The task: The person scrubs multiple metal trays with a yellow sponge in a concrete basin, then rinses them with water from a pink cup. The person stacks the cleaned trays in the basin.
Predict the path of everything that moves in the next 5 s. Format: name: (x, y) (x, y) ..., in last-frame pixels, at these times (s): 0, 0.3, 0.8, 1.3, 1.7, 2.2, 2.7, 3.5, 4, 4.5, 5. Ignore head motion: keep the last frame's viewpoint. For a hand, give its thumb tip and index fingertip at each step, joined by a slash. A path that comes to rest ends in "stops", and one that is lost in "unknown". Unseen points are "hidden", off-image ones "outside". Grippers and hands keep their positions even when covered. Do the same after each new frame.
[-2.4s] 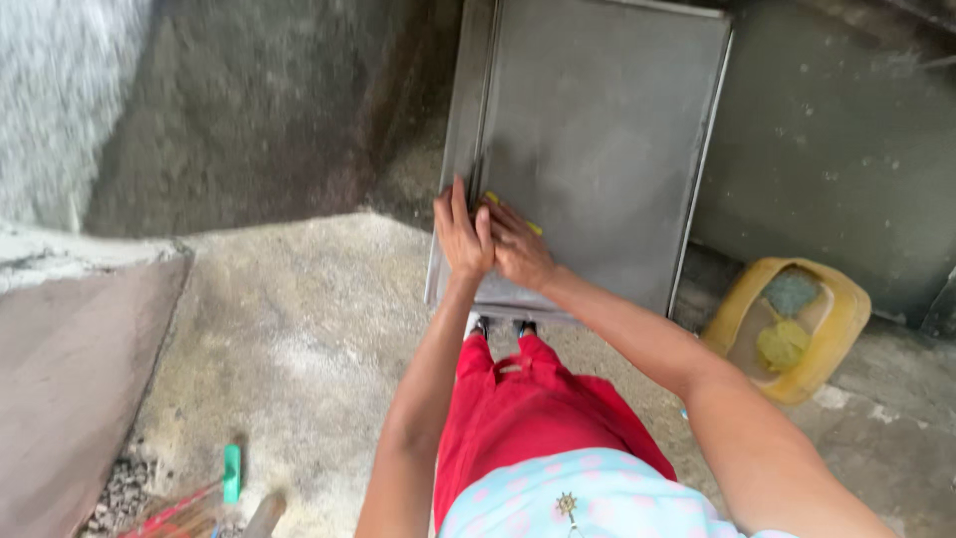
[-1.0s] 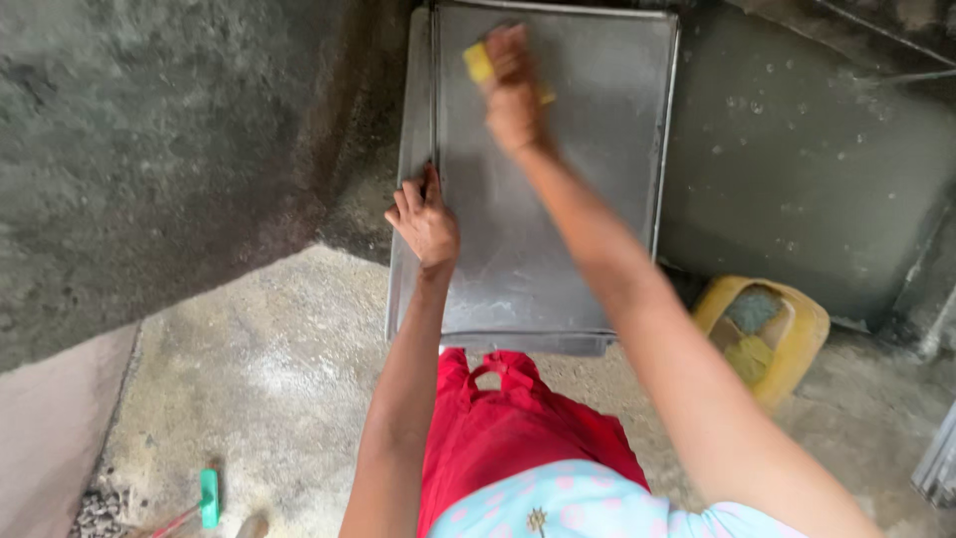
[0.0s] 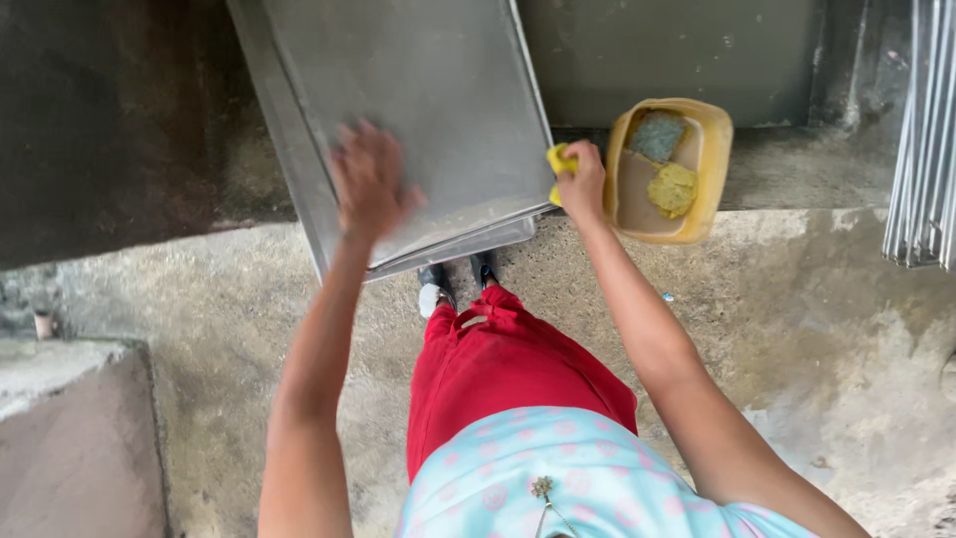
metal tray: (406, 97) (440, 82) outside outside outside outside outside hidden hidden hidden hidden
metal tray: (284, 127) (284, 127) (284, 127) (284, 127) (284, 127) (284, 127) (384, 104) (393, 99) (395, 92) (405, 115) (371, 92)
thick yellow sponge with dark pad: (562, 172) (586, 189) (632, 195) stops
thin yellow sponge with green pad: (656, 134) (656, 134) (641, 138) (654, 132) (664, 150) (637, 164) (484, 156) outside (324, 144) (371, 138) (423, 131)
left hand: (417, 188)/(388, 138) (441, 232)/(456, 193) (386, 122)/(368, 112) (494, 22)/(488, 2) (554, 52)/(541, 16) (490, 158)/(487, 130) (295, 188)/(272, 171) (325, 174)/(274, 163) (295, 174)/(282, 164) (297, 171)/(279, 167) (294, 164)/(292, 176)
right hand: (562, 170)/(559, 162) (596, 178)/(591, 160) (641, 142)/(659, 132) (653, 140)/(666, 126) (657, 170)/(658, 155) (644, 182)/(626, 157) (503, 171)/(502, 130) outside (348, 156)/(333, 129) (331, 243)/(316, 225) (428, 155)/(430, 108)

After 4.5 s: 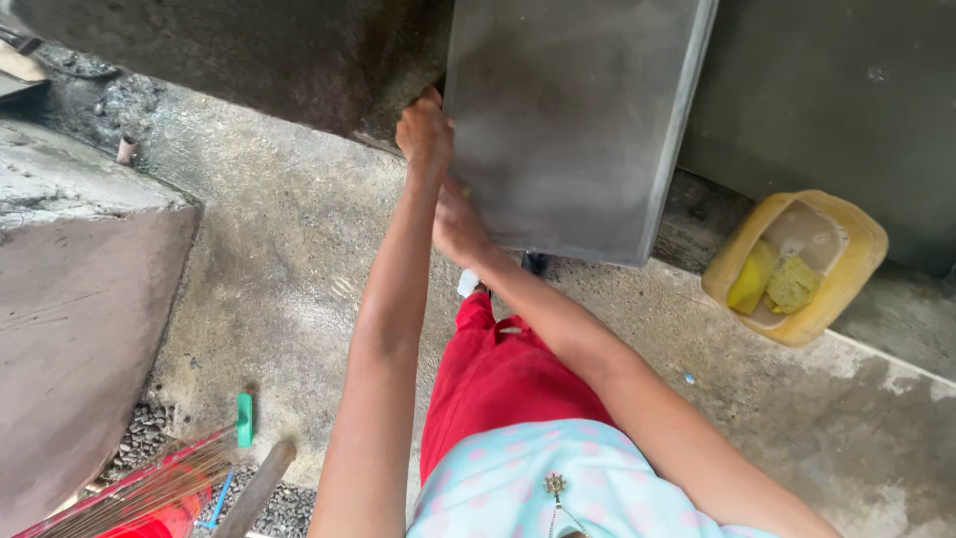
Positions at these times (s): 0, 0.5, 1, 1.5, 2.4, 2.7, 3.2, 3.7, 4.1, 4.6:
metal tray: (568, 105) (574, 73) (649, 101) (616, 68) (610, 70) (598, 96) (615, 69) (614, 88) (613, 84) outside
thin yellow sponge with green pad: (537, 115) (594, 131) (785, 159) outside (531, 137) (506, 208) outside (558, 175) (697, 219) (841, 230)
left hand: (446, 115)/(433, 104) (460, 109)/(448, 119) (497, 108)/(486, 86) (501, 118)/(480, 87) (502, 103)/(484, 75) (484, 91)/(486, 60) (486, 106)/(486, 70) (498, 96)/(492, 64) (562, 254)/(584, 182) (564, 180)/(582, 171)
right hand: (445, 194)/(440, 171) (586, 154)/(614, 112) (746, 154)/(774, 117) (657, 15)/outside (504, 151)/(493, 123) (522, 218)/(511, 196) outside (554, 151)/(571, 114) (695, 223)/(708, 201) (817, 227)/(849, 212)

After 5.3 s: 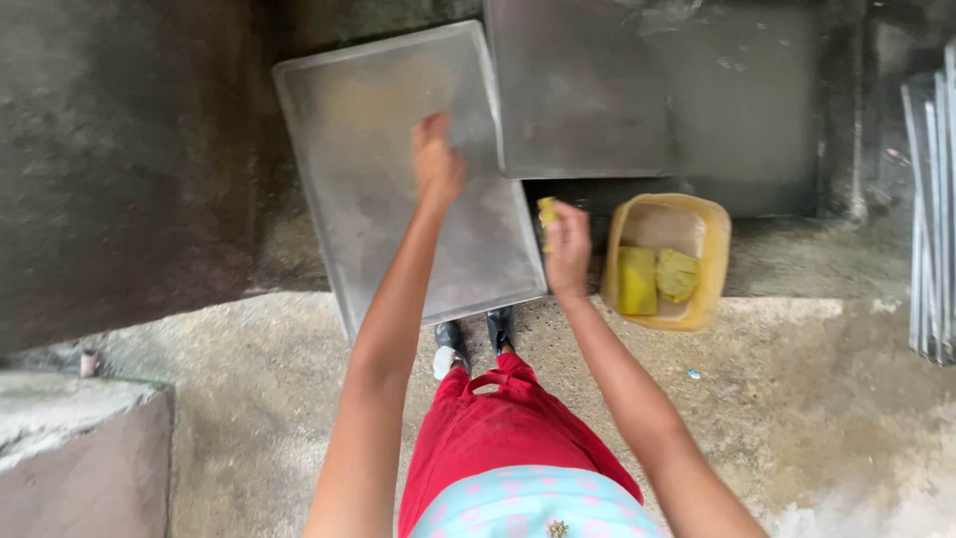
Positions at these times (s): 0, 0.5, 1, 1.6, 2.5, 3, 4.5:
metal tray: (406, 179) (421, 179) (417, 175) (429, 195) (271, 243) (434, 163) (426, 149)
thin yellow sponge with green pad: (548, 220) (415, 201) (300, 188) (389, 299) (338, 236) (435, 97) (393, 84)
left hand: (440, 152)/(434, 115) (343, 239)/(317, 224) (344, 238)/(318, 221) (338, 240)/(326, 211) (244, 322)/(230, 242) (354, 252)/(332, 231) (339, 243)/(329, 222)
right hand: (558, 228)/(555, 210) (420, 189)/(411, 158) (308, 197)/(308, 150) (410, 308)/(394, 285) (336, 224)/(333, 220) (444, 132)/(438, 103) (367, 131)/(353, 96)

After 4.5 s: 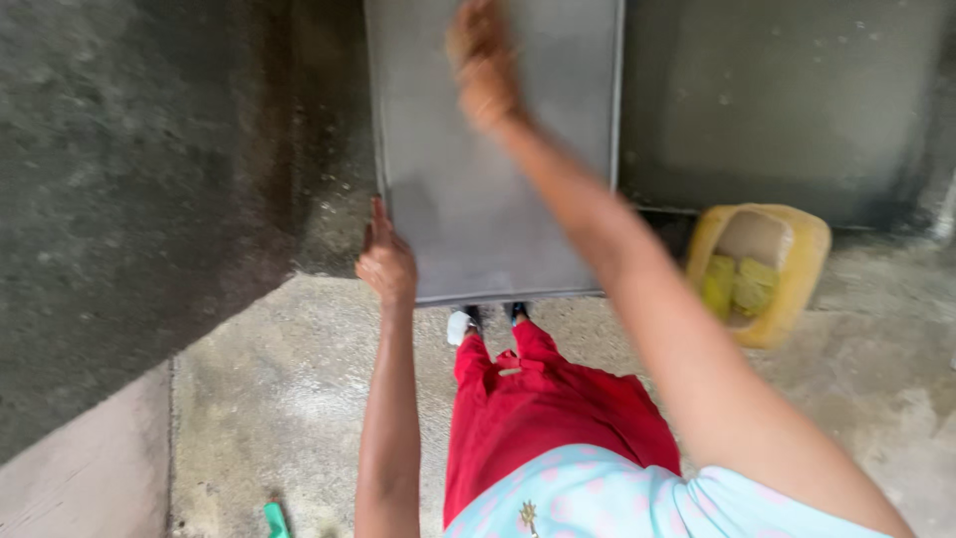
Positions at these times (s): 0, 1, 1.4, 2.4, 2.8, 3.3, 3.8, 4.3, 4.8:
metal tray: (500, 134) outside outside (884, 1) (884, 1) hidden hidden hidden hidden
thin yellow sponge with green pad: (463, 45) (759, 250) (759, 250) hidden hidden hidden hidden hidden hidden
yellow plastic tub: (756, 273) (763, 270) (867, 276) (911, 274) stops
left hand: (382, 228)/(373, 204) (641, 275)/(716, 232) (777, 182)/(828, 176) (703, 40)/outside outside outside outside outside outside
right hand: (423, 99)/(414, 56) (709, 289)/(720, 274) (819, 296)/(828, 287) outside outside outside outside outside outside

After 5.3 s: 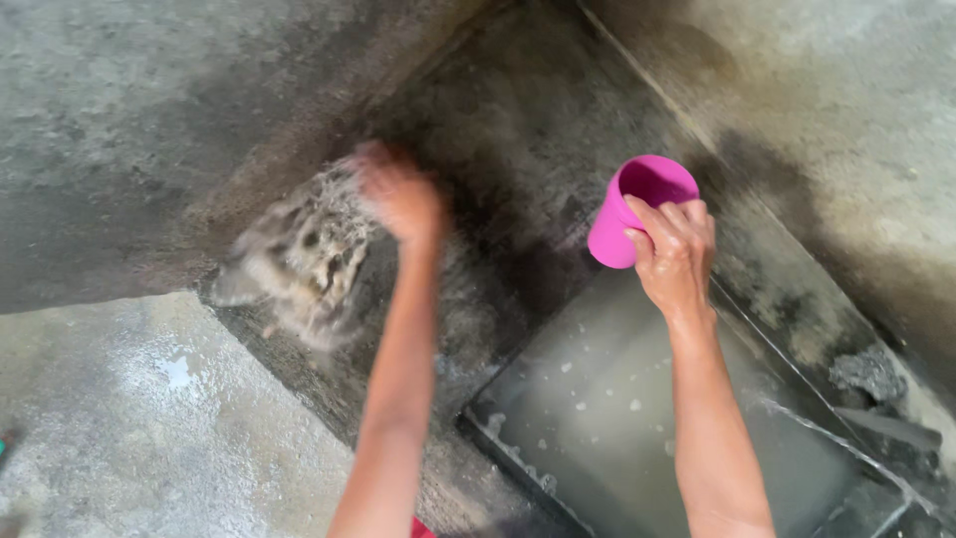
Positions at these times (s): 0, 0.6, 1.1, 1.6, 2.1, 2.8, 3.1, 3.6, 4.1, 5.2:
pink plastic cup: (641, 211) (545, 296) (629, 394) (598, 240) (476, 478) outside outside outside outside outside
left hand: (461, 157)/(412, 125) (310, 257)/(248, 253) (409, 347)/(362, 318) (264, 320)/(247, 286) (410, 360)/(385, 316) outside outside outside outside outside
right hand: (627, 229)/(628, 198) (561, 295)/(554, 271) (644, 374)/(646, 351) (587, 243)/(586, 241) (466, 455)/(474, 450) outside outside outside outside outside

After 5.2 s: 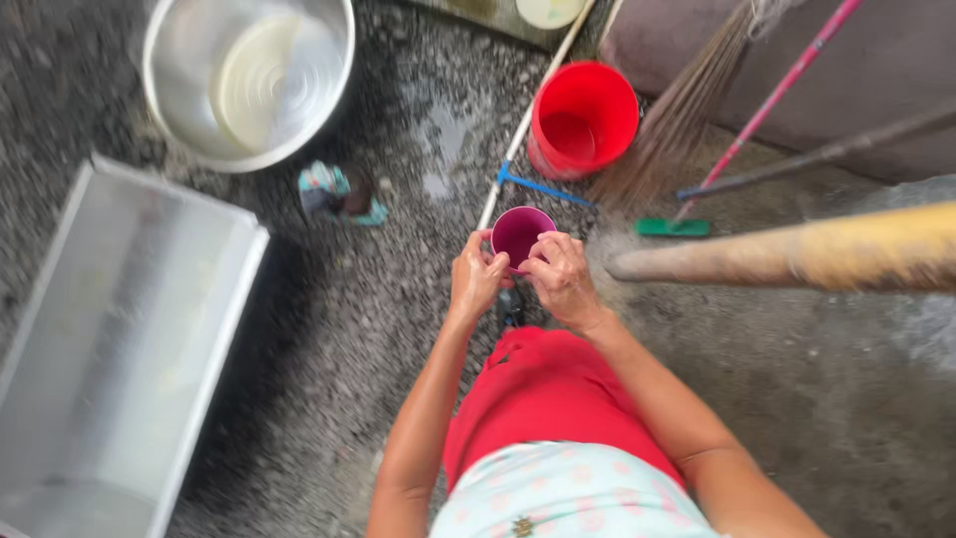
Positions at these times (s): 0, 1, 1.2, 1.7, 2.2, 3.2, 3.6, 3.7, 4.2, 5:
pink plastic cup: (523, 239) outside outside outside outside outside outside outside outside outside
left hand: (500, 252)/(492, 231) outside outside outside outside outside outside outside outside outside
right hand: (521, 275)/(518, 265) outside outside outside outside outside outside outside outside outside

